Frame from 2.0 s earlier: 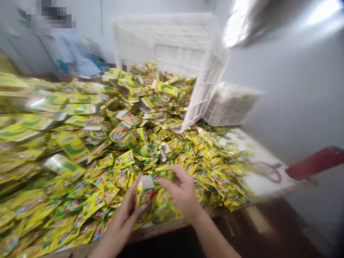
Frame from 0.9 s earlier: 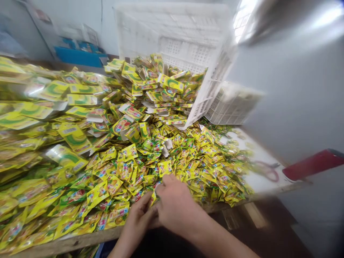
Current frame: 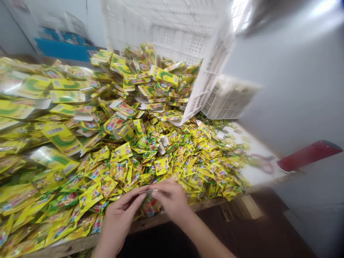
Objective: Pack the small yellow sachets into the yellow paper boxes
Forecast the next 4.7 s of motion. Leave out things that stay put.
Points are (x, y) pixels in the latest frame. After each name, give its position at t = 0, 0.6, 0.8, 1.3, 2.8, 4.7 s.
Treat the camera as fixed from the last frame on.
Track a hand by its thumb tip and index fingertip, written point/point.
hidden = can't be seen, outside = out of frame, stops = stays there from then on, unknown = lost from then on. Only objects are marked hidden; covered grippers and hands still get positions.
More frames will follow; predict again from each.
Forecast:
small yellow-green sachets: hidden hidden hidden hidden (163, 190) (169, 177)
left hand: (145, 197)/(147, 187) (150, 192)/(152, 187) (150, 194)/(152, 187) (148, 196)/(153, 189) (142, 224)/(146, 219) (111, 181)/(110, 172)
right hand: (155, 194)/(150, 189) (154, 189)/(153, 190) (157, 187)/(155, 190) (156, 190)/(154, 190) (170, 194)/(164, 186) (159, 177)/(162, 170)

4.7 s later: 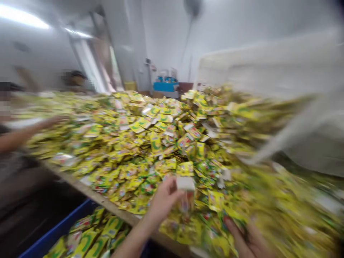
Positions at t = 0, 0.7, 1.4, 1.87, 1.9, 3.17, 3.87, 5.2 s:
yellow paper box: (186, 196) (214, 237) (213, 236) (213, 237) (213, 237) hidden outside outside
small green sachet: hidden hidden hidden hidden hidden (225, 238) outside outside
left hand: (181, 188)/(181, 180) (216, 242)/(215, 238) (211, 228)/(215, 218) (209, 227)/(211, 222) (209, 229)/(211, 225) unknown
right hand: (223, 212)/(225, 205) (219, 234)/(217, 228) (217, 227)/(215, 224) (215, 230)/(216, 226) (215, 232)/(217, 228) (225, 223)/(222, 218) outside outside/(221, 256)

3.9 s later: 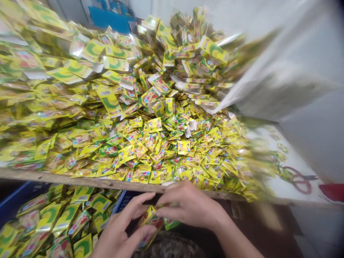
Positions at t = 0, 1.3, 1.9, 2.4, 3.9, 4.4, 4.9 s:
yellow paper box: (149, 226) (139, 239) hidden hidden hidden hidden hidden
small green sachet: (171, 219) (188, 194) (167, 202) (184, 146) hidden hidden hidden
left hand: (152, 225)/(154, 194) (143, 223)/(145, 217) unknown
right hand: (159, 212)/(155, 215) (186, 192)/(185, 182) (165, 198)/(161, 186) (185, 147)/(184, 139) (142, 145)/(140, 135) unknown

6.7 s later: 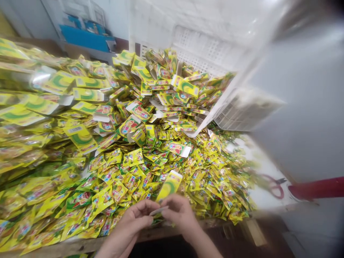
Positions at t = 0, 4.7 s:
right hand: (161, 211)/(161, 207) (180, 154)/(177, 151)

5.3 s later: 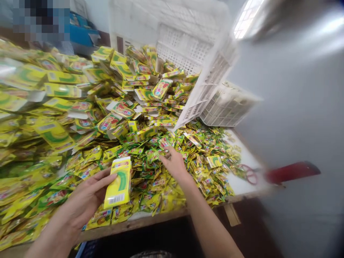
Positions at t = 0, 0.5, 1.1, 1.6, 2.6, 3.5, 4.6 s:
yellow paper box: (118, 183) (127, 201) (122, 201) (131, 198) (133, 198) (139, 203) (137, 203)
small yellow-green sachets: hidden hidden (163, 182) (163, 181) (141, 189) hidden hidden
left hand: (120, 176)/(120, 167) (133, 201)/(126, 199) (137, 202)/(131, 189) (146, 198)/(134, 191) (141, 201)/(139, 198) (145, 205)/(147, 195) (138, 196)/(142, 190)
right hand: (161, 158)/(162, 149) (163, 171)/(164, 164) (159, 182)/(162, 179) (157, 180)/(160, 174) (144, 196)/(135, 191) (143, 205)/(139, 203) (144, 196)/(145, 193)

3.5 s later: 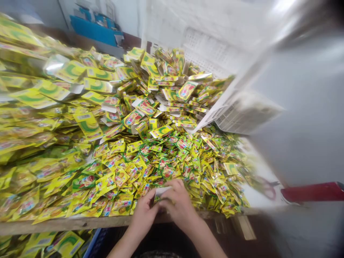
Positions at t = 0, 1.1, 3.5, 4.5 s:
small yellow-green sachets: hidden hidden (137, 173) (146, 176)
left hand: (164, 201)/(166, 192) (160, 192)/(162, 187) unknown
right hand: (164, 201)/(161, 199) (166, 192)/(166, 190) (137, 173)/(141, 166) (145, 178)/(144, 176)

